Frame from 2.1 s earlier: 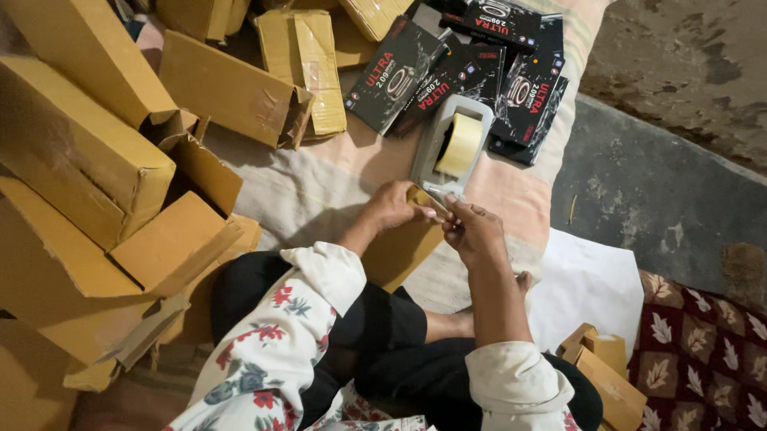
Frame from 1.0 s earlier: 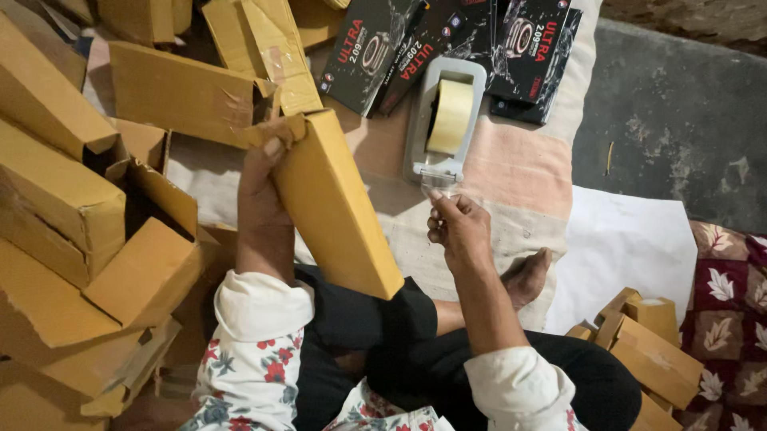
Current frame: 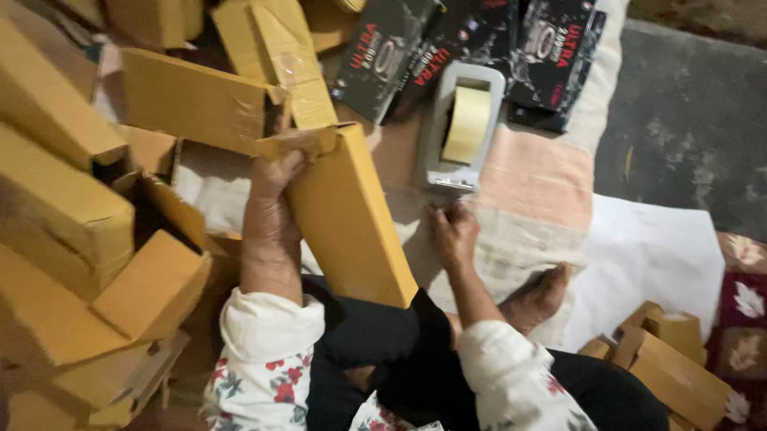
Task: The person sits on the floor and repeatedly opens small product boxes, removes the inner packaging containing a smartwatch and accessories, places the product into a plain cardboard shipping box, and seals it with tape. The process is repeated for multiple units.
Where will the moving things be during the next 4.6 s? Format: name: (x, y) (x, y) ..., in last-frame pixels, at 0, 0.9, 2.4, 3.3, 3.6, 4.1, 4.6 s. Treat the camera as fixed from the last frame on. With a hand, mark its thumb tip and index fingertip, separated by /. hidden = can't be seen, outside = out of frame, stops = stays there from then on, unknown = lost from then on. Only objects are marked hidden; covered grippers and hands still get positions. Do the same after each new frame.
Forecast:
plain cardboard shipping box: (348, 213) (432, 243) (442, 240) (398, 269) (406, 255) (411, 230) (414, 231)
strip of clear tape: (449, 202) (446, 236) (449, 233) hidden hidden hidden hidden
left hand: (298, 145)/(306, 123) (428, 258)/(408, 230) (412, 275)/(441, 225) (433, 247)/(403, 185) (399, 185)/(369, 170) (368, 178)/(365, 200) (390, 194)/(361, 184)
right hand: (438, 201)/(446, 207) (458, 247)/(466, 267) (445, 244)/(445, 259) (410, 241)/(426, 219) (461, 243)/(494, 226) (471, 217)/(471, 222) (456, 214)/(468, 219)

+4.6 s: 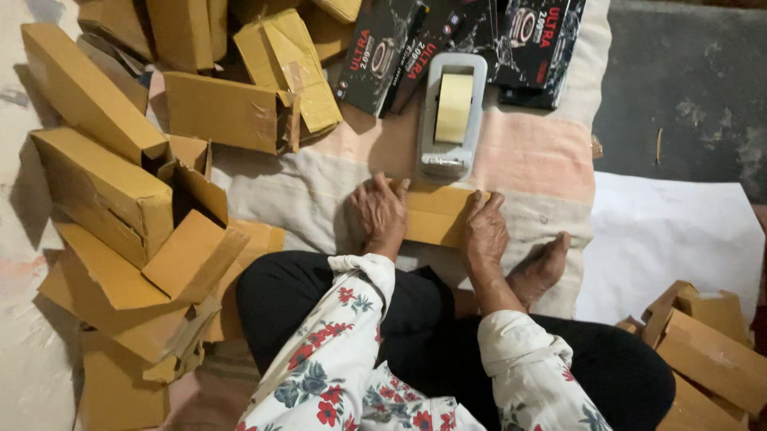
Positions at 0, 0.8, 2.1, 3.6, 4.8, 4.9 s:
left hand: (408, 180)/(384, 176) (436, 214)/(395, 173) (415, 247)/(404, 185) (413, 250)/(418, 193) (362, 164)/(368, 179) (358, 164)/(367, 184)
right hand: (475, 194)/(490, 200) (450, 212)/(481, 186) (438, 255)/(468, 202) (458, 235)/(468, 194) (384, 226)/(387, 185) (377, 219)/(375, 180)

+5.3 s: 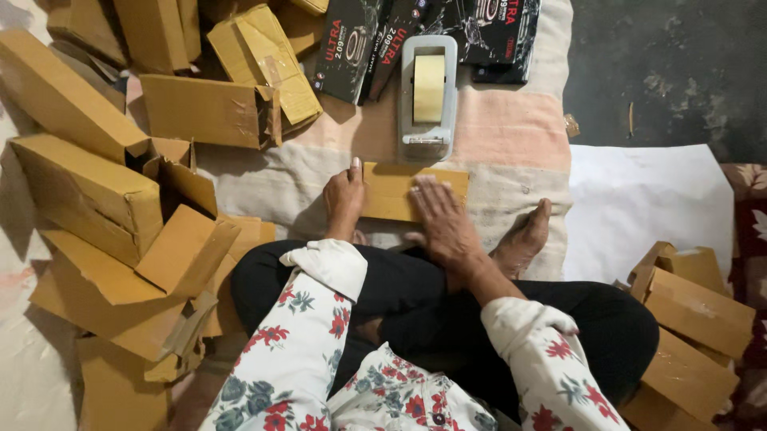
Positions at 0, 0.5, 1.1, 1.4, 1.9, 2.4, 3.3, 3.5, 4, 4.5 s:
plain cardboard shipping box: (410, 193) (406, 195) (412, 199) (419, 195) (421, 201) (425, 194) (432, 213) (422, 211) (627, 171) (590, 256)
left hand: (357, 159)/(358, 178) (362, 158)/(364, 176) (374, 150)/(373, 160) (373, 148)/(375, 163) (386, 159)/(378, 175) (372, 161)/(372, 171) (414, 172)/(394, 169) (401, 168)/(385, 177) (401, 174)/(399, 178) (393, 176)/(391, 179)
right hand: (406, 233)/(416, 188) (434, 180)/(454, 154) (455, 166)/(458, 170) (465, 170)/(469, 171) (476, 169)/(465, 193) (487, 167)/(471, 170) (496, 176)/(476, 209) (469, 194)/(470, 197) (667, 214)/(642, 210) (622, 257)/(608, 257)

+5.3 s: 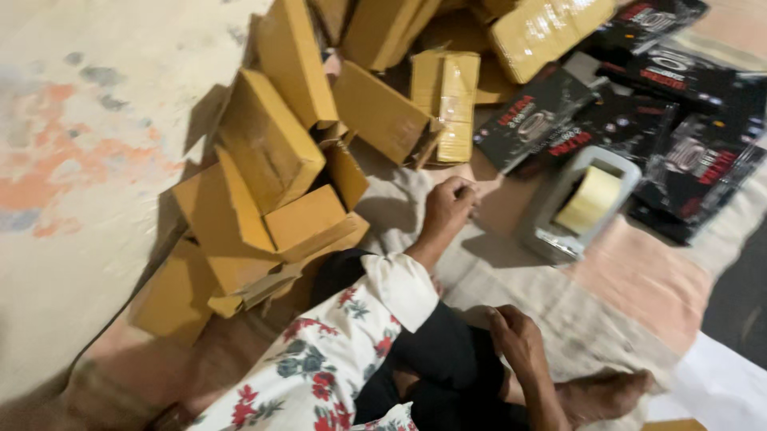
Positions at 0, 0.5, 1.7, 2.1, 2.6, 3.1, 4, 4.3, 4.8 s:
black ULTRA smartwatch box lid: (533, 120) (533, 120) (510, 142) (486, 255) (487, 255) (491, 262) (459, 207) (494, 204) (489, 214)
white tray with smartwatch and accessories: hidden hidden hidden hidden (502, 261) (518, 266) (527, 266) (562, 272) (553, 281)
left hand: (475, 186)/(477, 191) (377, 149)/(376, 172) (516, 185)/(497, 150) (504, 286)/(490, 284) (507, 285)/(490, 291) (512, 283)/(478, 262) (478, 240)/(452, 197) (501, 233)/(488, 181) (520, 261)/(518, 266)
right hand: (491, 311)/(489, 318) (485, 315)/(485, 313) (483, 312)/(485, 319) (512, 298)/(505, 276) (500, 303)/(496, 284) (524, 297)/(511, 292) (529, 320)/(525, 295) (525, 310)/(537, 294) (558, 304)/(559, 294)

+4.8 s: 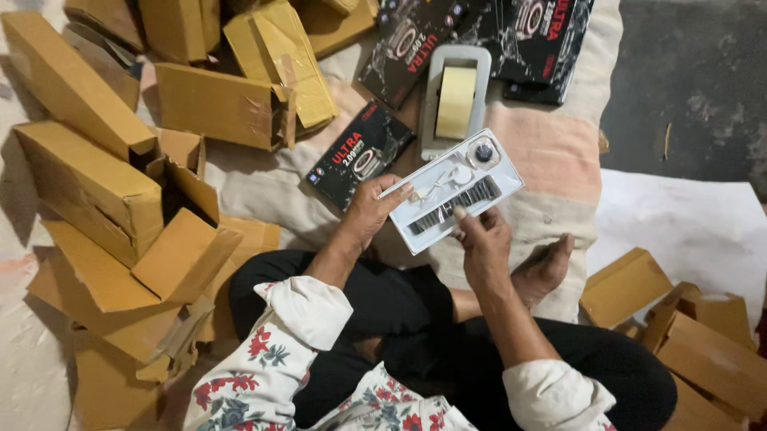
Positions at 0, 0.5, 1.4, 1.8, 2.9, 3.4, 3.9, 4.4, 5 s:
white tray with smartwatch and accessories: (451, 192) (452, 193) (460, 222) (454, 196) (445, 217) (449, 214) (461, 225) (455, 211) (453, 213)
left hand: (410, 187)/(415, 192) (420, 193)/(420, 191) (430, 220)/(429, 208) (397, 163)/(405, 178) (451, 257)/(433, 180) (403, 170)/(404, 191) (414, 176)/(412, 198) (395, 163)/(397, 190) (406, 168)/(398, 201)
right hand: (462, 212)/(462, 200) (452, 215)/(464, 201) (515, 188)/(509, 202) (514, 197)/(514, 195) (501, 197)/(484, 213) (488, 198)/(502, 204) (403, 243)/(439, 190) (561, 210)/(544, 193) (550, 210)/(524, 194)

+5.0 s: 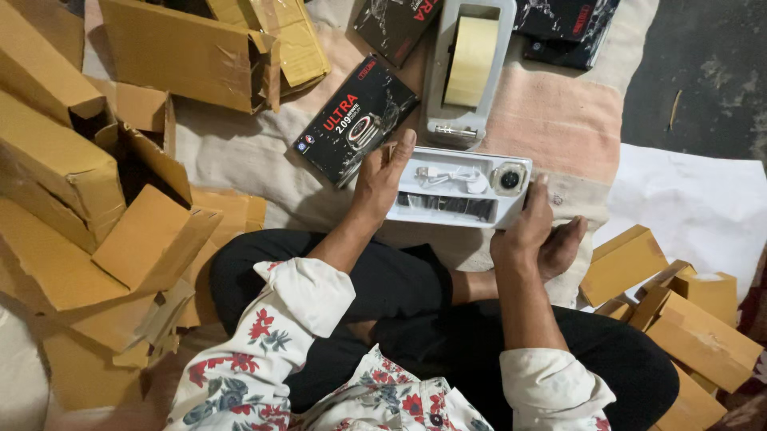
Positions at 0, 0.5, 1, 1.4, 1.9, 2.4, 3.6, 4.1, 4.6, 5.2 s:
black ULTRA smartwatch box lid: (355, 121) (355, 121) (355, 121) (355, 121) (355, 121) (355, 121) (452, 198) (457, 192) (436, 198) (429, 236)
white tray with smartwatch and accessories: (455, 188) (455, 186) (457, 188) (457, 186) (491, 192) (441, 212) (487, 188) hidden hidden hidden
left hand: (408, 137)/(396, 173) (394, 131)/(408, 150) (392, 129)/(405, 152) (392, 129)/(398, 161) (430, 174)/(435, 192) (411, 138)/(414, 150) (473, 226)/(420, 144) (440, 254)/(464, 166) (415, 167)/(388, 182) (439, 179)/(436, 152)
right hand: (559, 189)/(531, 168) (536, 191)/(517, 175) (535, 188)/(518, 173) (538, 185)/(519, 172) (536, 189)/(511, 174) (477, 192)/(467, 181) (496, 189)/(470, 172) (475, 196)/(469, 172) (489, 179)/(492, 166) (465, 179)/(460, 171)

